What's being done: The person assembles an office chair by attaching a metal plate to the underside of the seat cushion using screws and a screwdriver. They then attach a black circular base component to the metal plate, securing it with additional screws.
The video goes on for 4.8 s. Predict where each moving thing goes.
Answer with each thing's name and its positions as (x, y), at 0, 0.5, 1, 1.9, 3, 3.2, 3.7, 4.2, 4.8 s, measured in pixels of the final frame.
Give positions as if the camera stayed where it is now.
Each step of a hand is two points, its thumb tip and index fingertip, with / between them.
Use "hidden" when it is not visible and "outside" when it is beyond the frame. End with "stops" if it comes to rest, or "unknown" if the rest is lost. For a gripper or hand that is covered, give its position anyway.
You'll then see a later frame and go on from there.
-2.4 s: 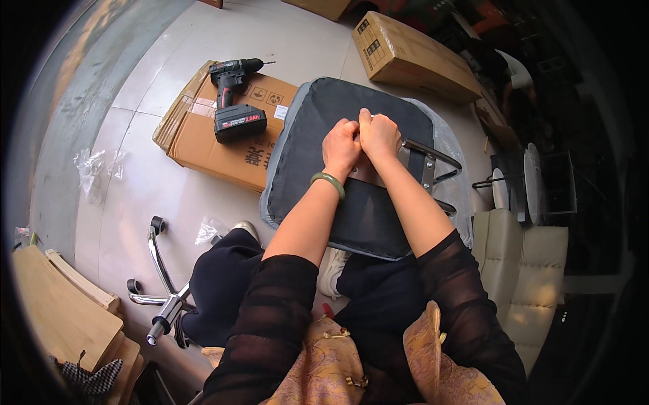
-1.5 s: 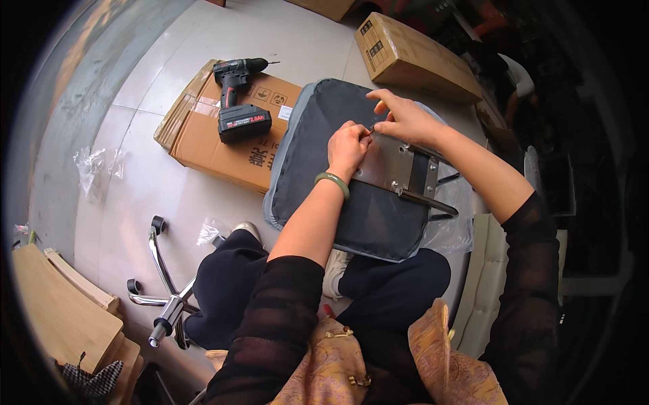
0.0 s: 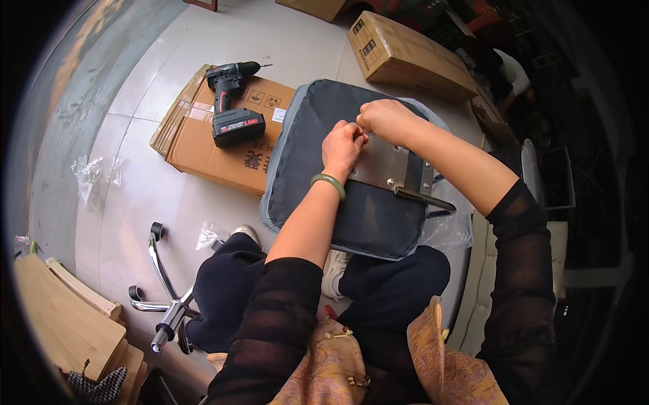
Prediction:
L-shaped metal hex key: hidden (368, 118) (368, 124) (360, 124) (361, 123) (366, 121) (354, 124) (415, 116) (426, 155)
right hand: (367, 132)/(371, 129) (361, 133)/(373, 130) (360, 131)/(363, 128) (358, 128)/(361, 127) (357, 129)/(365, 127) (358, 128)/(362, 128) (357, 128)/(360, 129) (411, 115)/(412, 117) (422, 157)/(422, 149)

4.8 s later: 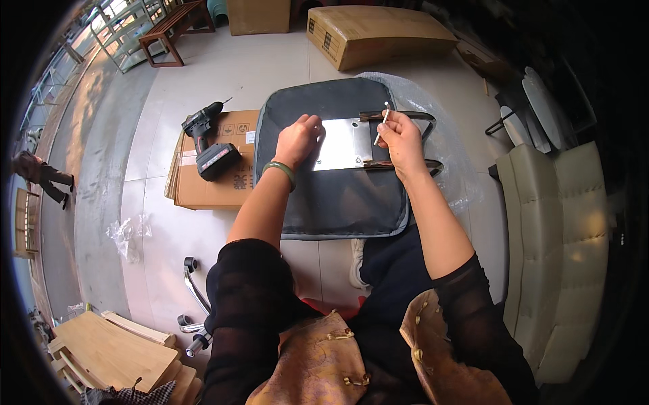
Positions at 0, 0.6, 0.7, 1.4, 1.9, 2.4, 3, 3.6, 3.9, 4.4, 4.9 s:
L-shaped metal hex key: (384, 119) (380, 117) (374, 118) (360, 126) (369, 120) (366, 121) (370, 122) (326, 139) (322, 140) (318, 141) (319, 144)
left hand: (317, 132)/(317, 127) (326, 126)/(321, 123) (319, 129)/(319, 124) (323, 128)/(315, 129) (322, 131)/(319, 124) (323, 129)/(314, 124) (324, 133)/(323, 127) (273, 116)/(281, 119) (284, 154)/(295, 157) (322, 162)/(319, 158) (328, 156)/(323, 157)
right hand: (379, 123)/(379, 116) (373, 122)/(373, 116) (369, 123)/(369, 120) (356, 132)/(358, 130) (363, 129)/(365, 126) (360, 130)/(364, 128) (364, 130)/(367, 128) (326, 150)/(328, 148) (319, 150)/(322, 147) (317, 154)/(324, 151) (313, 147)/(330, 143)

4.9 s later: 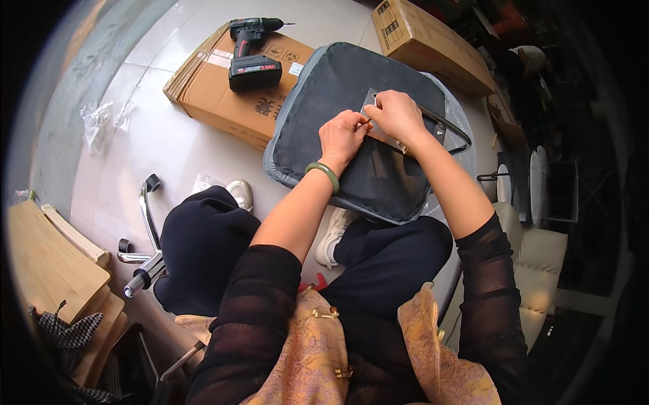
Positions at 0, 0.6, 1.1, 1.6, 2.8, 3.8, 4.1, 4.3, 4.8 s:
L-shaped metal hex key: (372, 109) (363, 120) (370, 121) hidden (372, 113) (373, 113) (444, 127) (448, 133) (463, 141)
left hand: (369, 125)/(363, 124) (370, 126)/(366, 124) (364, 134)/(365, 121) (363, 130)/(362, 124) (364, 124)/(359, 121) (356, 129)/(356, 120) (356, 129)/(354, 123) (356, 124)/(350, 119) (362, 121)/(341, 118)
right hand: (366, 110)/(381, 114) (377, 115)/(384, 119) (376, 121)/(372, 114) (367, 120)/(358, 111) (360, 123)/(365, 119) (373, 110)/(367, 111) (442, 124)/(431, 121) (446, 132)/(435, 128) (459, 140)/(450, 136)

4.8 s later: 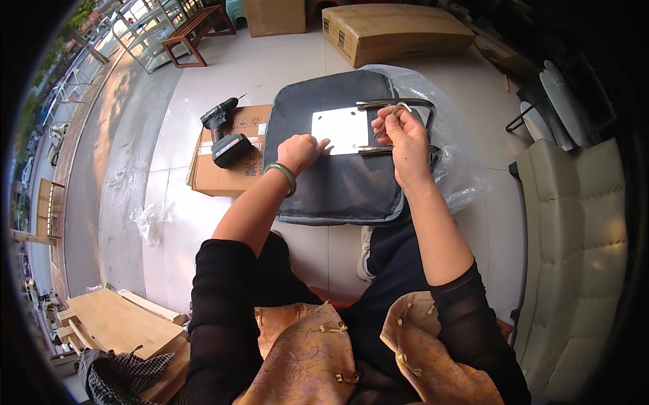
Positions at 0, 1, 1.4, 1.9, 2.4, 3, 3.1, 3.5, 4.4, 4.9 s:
L-shaped metal hex key: (393, 111) (383, 121) (380, 118) (327, 135) (321, 148) (322, 146) (320, 153) (334, 147) (369, 131) (347, 128)
left hand: (325, 143)/(311, 149) (317, 151)/(316, 147) (321, 148)/(312, 147) (287, 131)/(297, 149) (285, 144)/(299, 159) (299, 143)/(310, 157) (298, 144)/(309, 156) (292, 137)/(305, 142) (333, 142)/(336, 144) (325, 135)/(326, 139)
right hand: (388, 114)/(377, 116) (381, 121)/(373, 122) (377, 121)/(367, 122) (323, 142)/(333, 137) (325, 149)/(328, 145) (327, 153)/(329, 147) (328, 153)/(327, 148) (299, 147)/(302, 140) (367, 123)/(366, 125) (348, 130)/(353, 129)

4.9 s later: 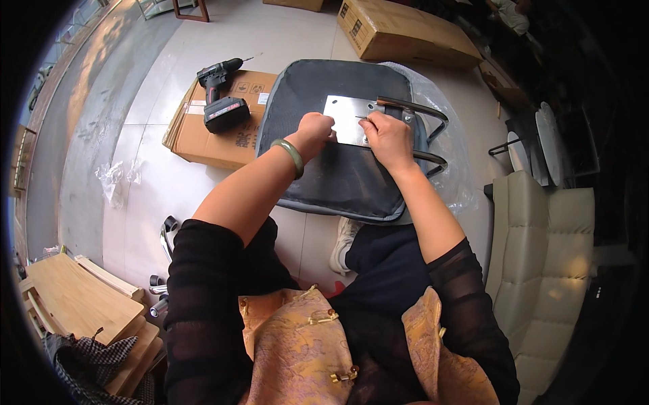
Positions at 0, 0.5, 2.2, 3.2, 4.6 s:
L-shaped metal hex key: (363, 119) (371, 129) (367, 133) (379, 119) (362, 130)
left hand: (334, 121)/(334, 124) (367, 142)/(363, 133) (362, 143)/(365, 136) (361, 143)/(354, 132) (363, 126)/(347, 126)
right hand: (364, 122)/(369, 123) (364, 127)/(363, 126) (360, 135)/(360, 131) (379, 126)/(378, 124) (360, 135)/(366, 130)

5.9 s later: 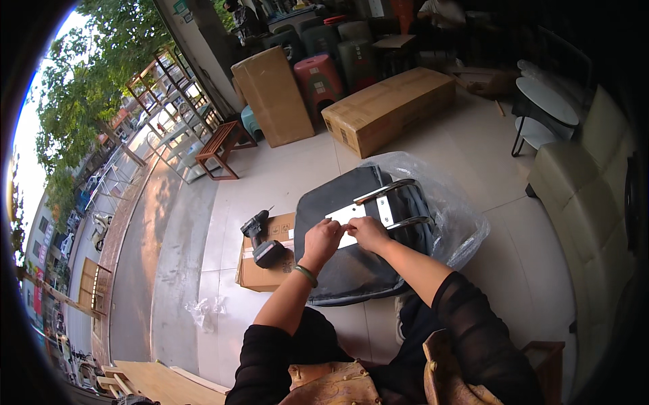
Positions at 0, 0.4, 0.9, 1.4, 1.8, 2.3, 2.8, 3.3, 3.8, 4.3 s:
L-shaped metal hex key: (344, 228) (343, 226) (340, 229) (336, 232) (342, 222) (350, 205) hidden hidden hidden hidden
left hand: (344, 227)/(336, 232) (335, 225)/(336, 230) (335, 240)/(333, 236) (347, 242)/(345, 238) (351, 240)/(348, 238) (343, 243)/(346, 238) (337, 249)/(337, 244) (341, 248)/(336, 248) (339, 270)/(332, 270) (351, 260)/(347, 260)
right hand: (348, 230)/(351, 230) (347, 229)/(349, 232) (343, 231)/(342, 233) (344, 231)/(345, 229) (344, 231)/(345, 231) (348, 208)/(353, 207) (341, 224)/(338, 223) (344, 239)/(344, 237) (353, 234)/(353, 233) (359, 239)/(363, 231)

